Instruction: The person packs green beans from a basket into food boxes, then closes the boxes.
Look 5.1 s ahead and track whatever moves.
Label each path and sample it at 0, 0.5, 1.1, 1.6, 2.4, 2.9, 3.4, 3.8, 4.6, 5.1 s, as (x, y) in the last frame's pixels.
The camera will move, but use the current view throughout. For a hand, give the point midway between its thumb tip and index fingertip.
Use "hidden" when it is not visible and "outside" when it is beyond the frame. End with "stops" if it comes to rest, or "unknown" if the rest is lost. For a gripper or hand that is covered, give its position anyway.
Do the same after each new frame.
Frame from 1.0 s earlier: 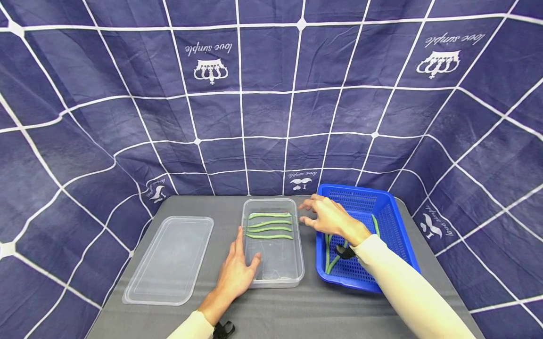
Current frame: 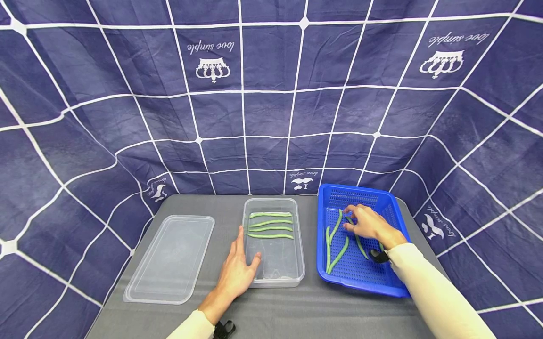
green bean: (357, 238) (357, 238) (356, 236) (355, 231) (346, 218) (339, 215) (329, 216) (317, 218) (289, 221) (276, 224)
right hand: (343, 222) (348, 229) (353, 231) (354, 227) (345, 223) (336, 218) (328, 220) (316, 221) (292, 228) (277, 230)

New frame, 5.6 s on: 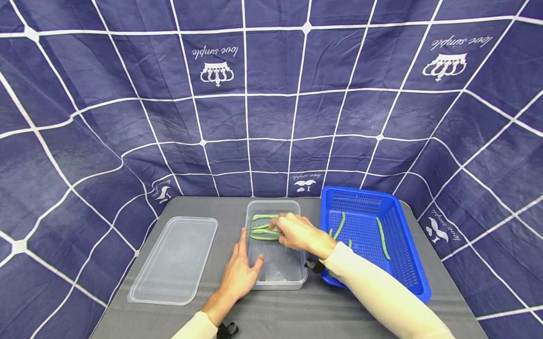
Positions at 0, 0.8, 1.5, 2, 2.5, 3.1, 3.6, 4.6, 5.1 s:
green bean: (273, 233) (276, 248) stops
right hand: (272, 237) (277, 238) (299, 225) (317, 221) (334, 221) (337, 234) (344, 237) (348, 231) (343, 224)

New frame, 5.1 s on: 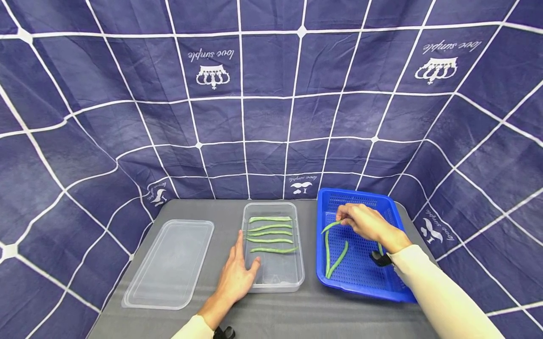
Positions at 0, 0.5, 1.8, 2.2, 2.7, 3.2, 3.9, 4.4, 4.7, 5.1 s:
green bean: (339, 222) (319, 220) (268, 226) (265, 227) (270, 245) stops
right hand: (339, 226) (321, 223) (270, 229) (266, 232) (273, 231) (287, 226) (311, 223) (324, 230) (329, 240) (332, 258)

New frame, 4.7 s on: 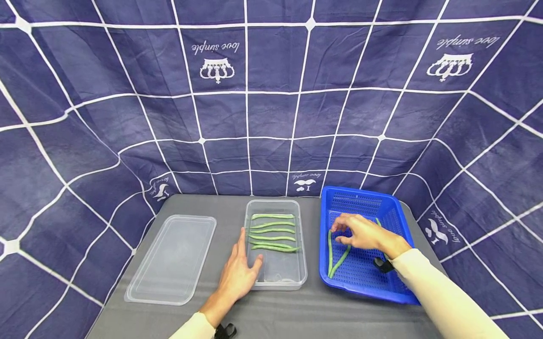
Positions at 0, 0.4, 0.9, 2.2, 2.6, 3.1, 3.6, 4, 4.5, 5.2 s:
green bean: (342, 259) (342, 259) (345, 262) (345, 260) (344, 257) (342, 252) (341, 247) (333, 247) (314, 243) (294, 237)
right hand: (333, 240) (336, 258) (339, 265) (343, 260) (342, 256) (341, 253) (336, 250) (330, 249) (319, 246) (302, 241)

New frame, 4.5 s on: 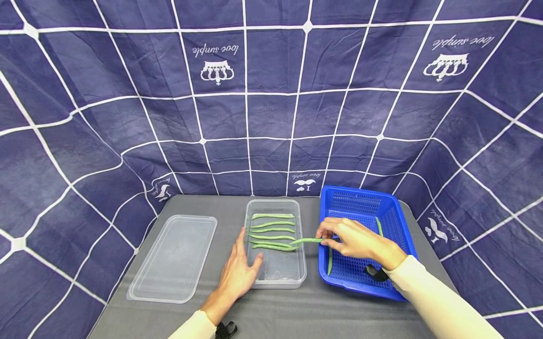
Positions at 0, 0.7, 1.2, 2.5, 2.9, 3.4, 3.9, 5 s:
green bean: (311, 240) (292, 234) (279, 234) (274, 258) stops
right hand: (318, 245) (301, 240) (287, 241) (275, 246) (285, 239) (305, 231) (324, 231) (332, 254)

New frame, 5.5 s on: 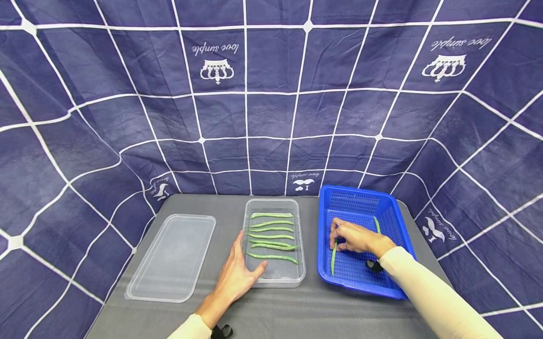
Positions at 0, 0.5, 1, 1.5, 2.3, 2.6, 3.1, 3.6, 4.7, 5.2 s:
green bean: (334, 252) (336, 248) (342, 241) (335, 239) (303, 241) (292, 241) (275, 247) (273, 251) (265, 261) (269, 259)
right hand: (333, 253) (336, 248) (340, 243) (333, 241) (309, 245) (301, 246) (290, 249) (281, 253) (273, 263) (275, 262)

